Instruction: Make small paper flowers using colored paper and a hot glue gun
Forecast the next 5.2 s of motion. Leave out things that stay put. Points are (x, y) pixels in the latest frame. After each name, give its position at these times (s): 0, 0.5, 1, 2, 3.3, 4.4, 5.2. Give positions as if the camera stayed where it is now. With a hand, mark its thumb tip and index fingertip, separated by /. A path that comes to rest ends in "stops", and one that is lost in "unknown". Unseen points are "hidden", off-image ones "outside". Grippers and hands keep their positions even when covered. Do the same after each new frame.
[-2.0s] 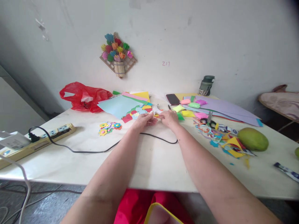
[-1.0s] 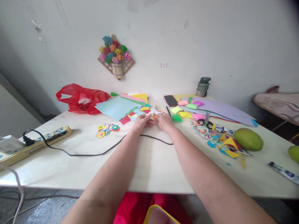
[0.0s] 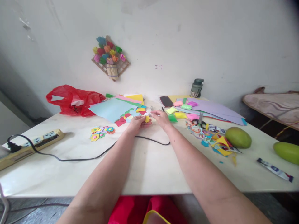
white hot glue gun: (148, 112) (151, 113) (156, 113) stops
green clay packet: (172, 118) (172, 118) (172, 116) (171, 112) (157, 120) (158, 122) (157, 123)
small yellow paper flower: (147, 119) (151, 120) (157, 121) (158, 126) stops
left hand: (147, 116)/(148, 118) (152, 118)/(151, 120) (158, 119)/(155, 120) (158, 119)/(156, 118) (160, 122)/(158, 122) (161, 124)/(159, 125) (159, 121)/(156, 122)
right hand: (151, 116)/(149, 115) (151, 116)/(154, 119) (161, 111)/(161, 111) (169, 115)/(173, 110) (157, 115)/(157, 113) (157, 114)/(157, 116) (158, 116)/(157, 118)

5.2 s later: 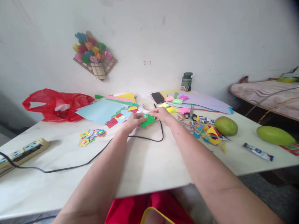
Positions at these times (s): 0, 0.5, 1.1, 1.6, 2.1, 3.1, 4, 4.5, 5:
green clay packet: (147, 121) (147, 123) (146, 123) (146, 124) (146, 125) (148, 120) (145, 114) (141, 119) (139, 118)
left hand: (149, 118)/(147, 119) (148, 120)/(146, 121) (149, 119)/(146, 121) (148, 119)/(147, 122) (149, 119)/(147, 123) (152, 128)/(150, 113) (146, 115)/(143, 106) (142, 109)/(140, 113) (140, 110)/(138, 108)
right hand: (148, 114)/(148, 115) (149, 117)/(150, 118) (149, 118)/(149, 118) (151, 118)/(149, 119) (151, 119)/(151, 120) (150, 117)/(152, 117) (149, 112)/(151, 113) (144, 115)/(144, 116) (143, 116)/(141, 116)

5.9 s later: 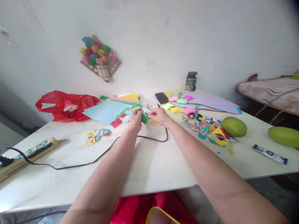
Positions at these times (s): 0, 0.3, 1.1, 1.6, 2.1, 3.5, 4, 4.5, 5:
left hand: (145, 110)/(142, 109) (144, 110)/(141, 109) (144, 110)/(141, 110) (144, 110)/(141, 110) (142, 109)/(141, 109) (139, 109)/(140, 108) (145, 114)/(149, 116) (153, 121)/(153, 113) (153, 122)/(152, 115)
right hand: (149, 116)/(147, 118) (150, 116)/(148, 117) (148, 116)/(148, 118) (147, 115)/(147, 118) (149, 114)/(146, 115) (145, 114)/(142, 112) (149, 115)/(148, 114) (154, 113)/(153, 112) (153, 117)/(153, 113)

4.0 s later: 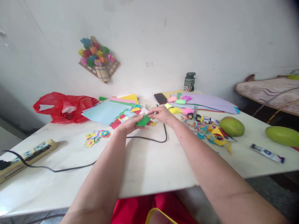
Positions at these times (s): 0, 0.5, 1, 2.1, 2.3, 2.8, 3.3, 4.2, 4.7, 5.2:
green clay packet: (143, 121) (147, 117) (147, 118) (147, 117) (147, 117) (147, 116) (147, 117) (148, 122) stops
left hand: (144, 114)/(148, 117) (152, 122)/(152, 113) (152, 123)/(151, 115) (152, 122)/(147, 115) (153, 122)/(146, 114) (151, 121)/(145, 113) (152, 122)/(146, 112) (150, 117)/(149, 116) (152, 116)/(149, 116) (149, 115)/(148, 114)
right hand: (148, 116)/(146, 115) (153, 113)/(152, 113) (152, 118)/(152, 114) (150, 120)/(151, 114) (151, 118)/(150, 114) (151, 118)/(150, 117) stops

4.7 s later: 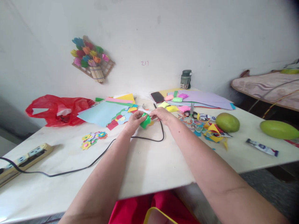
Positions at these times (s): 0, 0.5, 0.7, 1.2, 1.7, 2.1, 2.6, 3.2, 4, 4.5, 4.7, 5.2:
right hand: (150, 115)/(150, 115) (148, 114)/(148, 115) (148, 115)/(146, 114) (147, 115)/(145, 115) (148, 117)/(148, 116) (147, 116)/(145, 115) (148, 116)/(147, 117) (148, 117)/(147, 116) (148, 117)/(145, 117) (148, 118)/(144, 119) (148, 118)/(146, 119) (148, 113)/(148, 112)

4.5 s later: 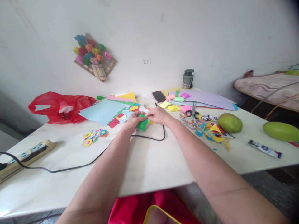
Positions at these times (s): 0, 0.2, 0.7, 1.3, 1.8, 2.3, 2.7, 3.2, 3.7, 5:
green clay packet: (143, 123) (143, 123) (142, 122) (143, 120) (142, 119) (143, 119) (145, 120) (165, 111) (169, 117) hidden
small yellow paper flower: (151, 123) (151, 123) (151, 123) (151, 123) (151, 123) (151, 123) (151, 123) (151, 123) (151, 123) (149, 117)
left hand: (147, 118)/(144, 114) (148, 118)/(144, 114) (147, 116)/(144, 114) (145, 113)/(145, 114) (144, 111)/(144, 114) (144, 111)/(144, 113) (147, 111)/(146, 112) (147, 109)/(145, 109) (147, 109)/(146, 112) (150, 116)/(147, 118)
right hand: (149, 117)/(145, 118) (149, 117)/(147, 118) (150, 112)/(150, 111) (149, 114)/(146, 112) (149, 115)/(144, 113) (150, 112)/(147, 111) (147, 114)/(149, 116) (168, 108)/(169, 110) (160, 110)/(159, 109) (153, 107)/(155, 111)

